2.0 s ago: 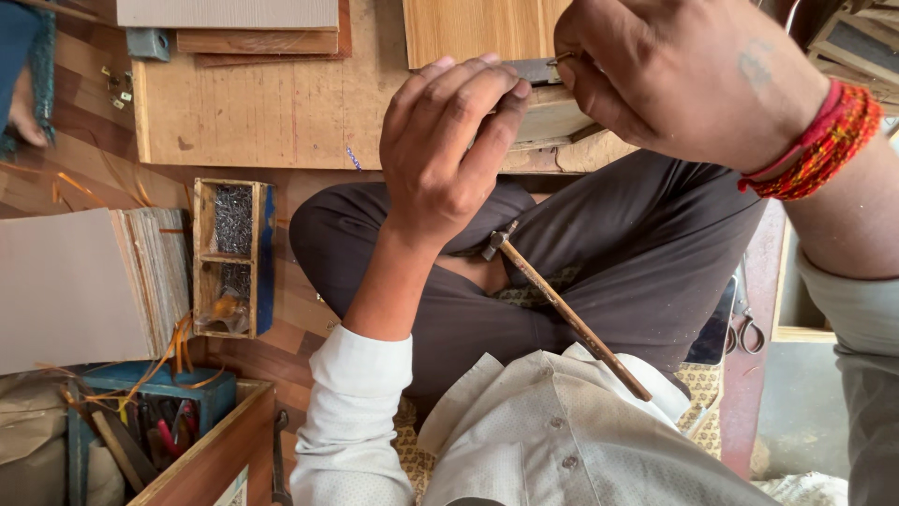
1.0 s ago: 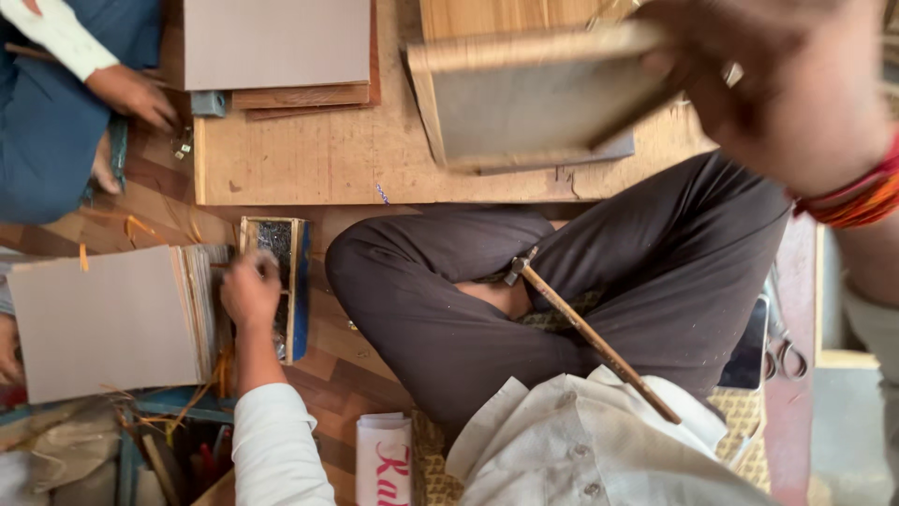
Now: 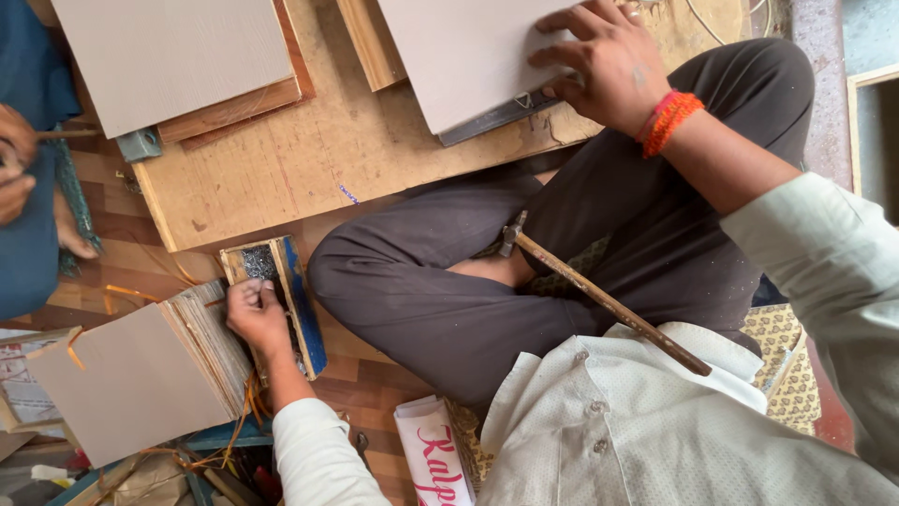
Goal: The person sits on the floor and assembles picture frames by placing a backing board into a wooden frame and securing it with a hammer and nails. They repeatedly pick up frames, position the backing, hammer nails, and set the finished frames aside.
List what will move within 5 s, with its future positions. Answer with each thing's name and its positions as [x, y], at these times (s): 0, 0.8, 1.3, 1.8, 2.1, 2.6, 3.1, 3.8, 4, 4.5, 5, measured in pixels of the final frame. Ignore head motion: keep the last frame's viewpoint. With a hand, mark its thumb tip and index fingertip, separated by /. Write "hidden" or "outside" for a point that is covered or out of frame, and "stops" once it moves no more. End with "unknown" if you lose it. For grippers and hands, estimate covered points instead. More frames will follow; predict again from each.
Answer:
wooden-handled hammer: [604, 298] [611, 190] [580, 121] [644, 115] [626, 104] [624, 125] [605, 283] [616, 293] stops
wooden frame with grey backing attached: [478, 49] [502, 46] [503, 50] [505, 58] [507, 57] [505, 56] [500, 33] outside outside outside hidden
left hand: [264, 280]/[258, 278] [514, 73]/[502, 70] [516, 77]/[497, 76] [501, 84]/[494, 51] [493, 87]/[481, 33] [494, 86]/[478, 28] [503, 82]/[481, 17] [593, 112]/[593, 80] [594, 118]/[592, 93] [359, 223]/[352, 213] [369, 220]/[361, 211]
right hand: [554, 88]/[540, 66] [633, 245]/[638, 188] [621, 204]/[613, 147] [650, 188]/[657, 152] [649, 187]/[659, 149] [646, 204]/[656, 163] [627, 323]/[608, 271] [599, 83]/[611, 27] [647, 114]/[663, 86] outside [894, 101]/outside

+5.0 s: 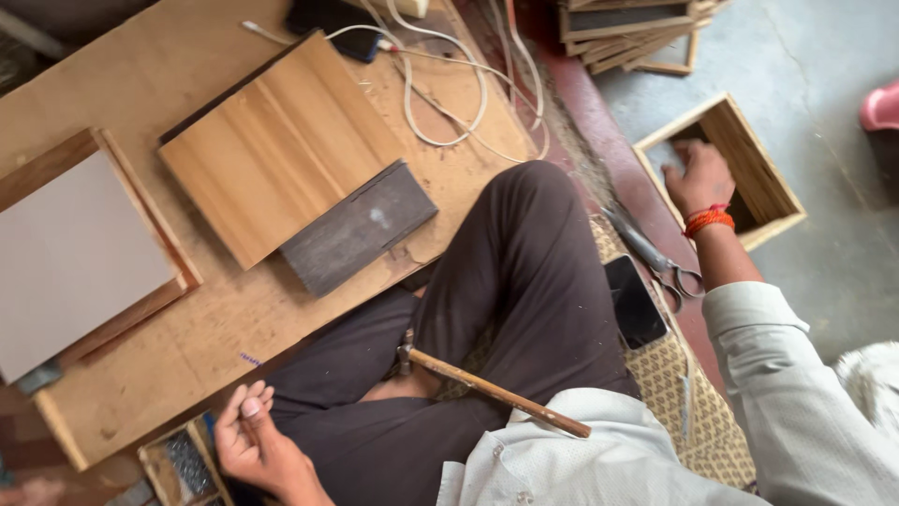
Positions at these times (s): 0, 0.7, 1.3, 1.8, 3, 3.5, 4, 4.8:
empty wooden frame: hidden [722, 177] [446, 235] [386, 287] [330, 317] [320, 351] [318, 366] [247, 318]
left hand: [249, 397]/[243, 389] [245, 395]/[251, 392] [230, 342]/[241, 297] [228, 387]/[215, 340] [170, 424]/[181, 388] [175, 447]/[183, 414] [175, 450]/[184, 416] [103, 440]/[110, 410]
right hand: [659, 165]/[669, 150] [669, 216]/[682, 196] [517, 316]/[487, 306] [478, 337]/[448, 331] [484, 262]/[465, 228] [413, 270]/[398, 247] [438, 280]/[435, 263] [421, 293]/[411, 243]

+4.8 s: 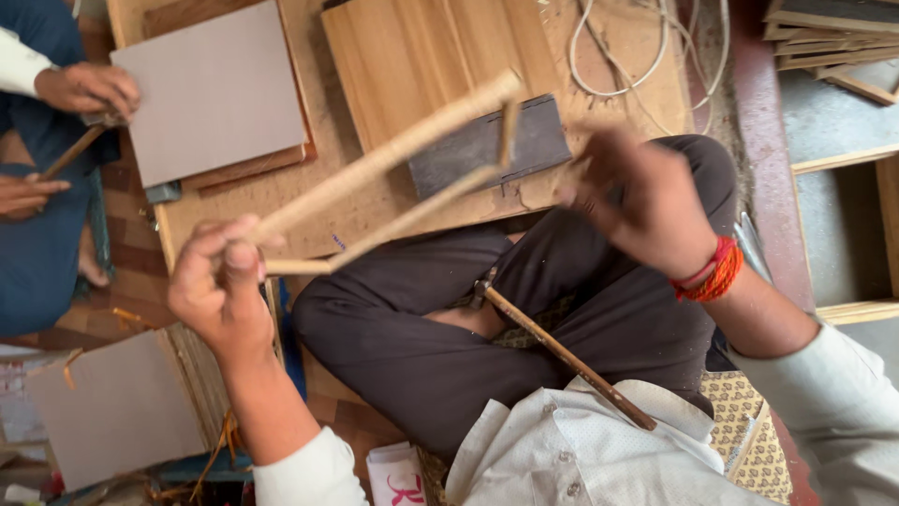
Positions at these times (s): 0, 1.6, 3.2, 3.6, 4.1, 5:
wooden-handled hammer: [562, 351] [618, 286] [565, 355] stops
empty wooden frame: [393, 190] [408, 115] [437, 100] [502, 77] stops
grey backing board: [115, 415] [115, 415] [105, 383] [305, 146] [431, 92] [402, 106]
left hand: [249, 251]/[253, 230] [291, 206]/[287, 183] [243, 362]/[230, 361] [392, 234]/[382, 221] [377, 201]/[353, 175] [375, 200]/[363, 191]
right hand: [557, 226]/[571, 170] [598, 285]/[576, 233] [526, 156]/[513, 139] [480, 201]/[482, 146] [570, 117]/[567, 81] [545, 151]/[536, 121]

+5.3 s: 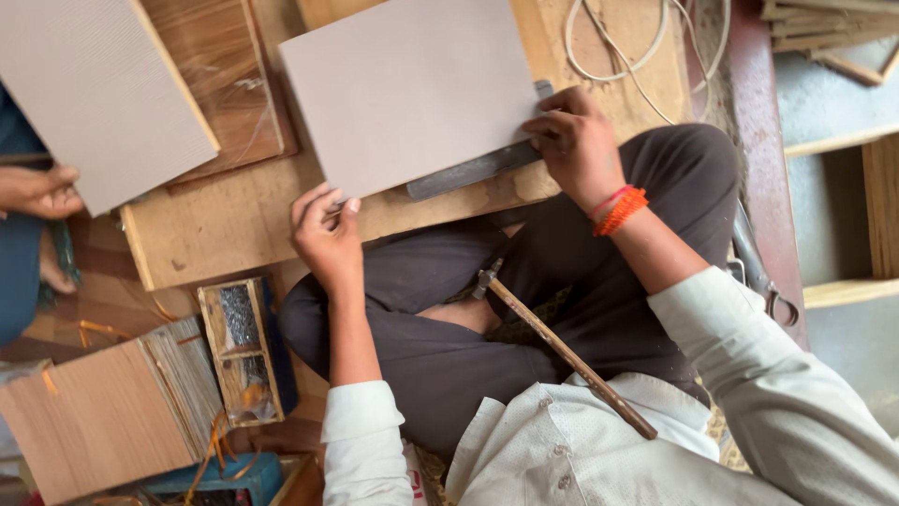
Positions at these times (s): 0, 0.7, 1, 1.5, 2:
grey backing board: [410, 96] [411, 100] [376, 98] [379, 153] [423, 73]
left hand: [354, 200]/[339, 190] [354, 203]/[341, 194] [260, 181]/[233, 180] outside [359, 202]/[325, 159]
right hand: [536, 139]/[526, 123] [541, 137]/[536, 126] [522, 178]/[517, 161] [492, 167]/[497, 105] [535, 146]/[527, 118]

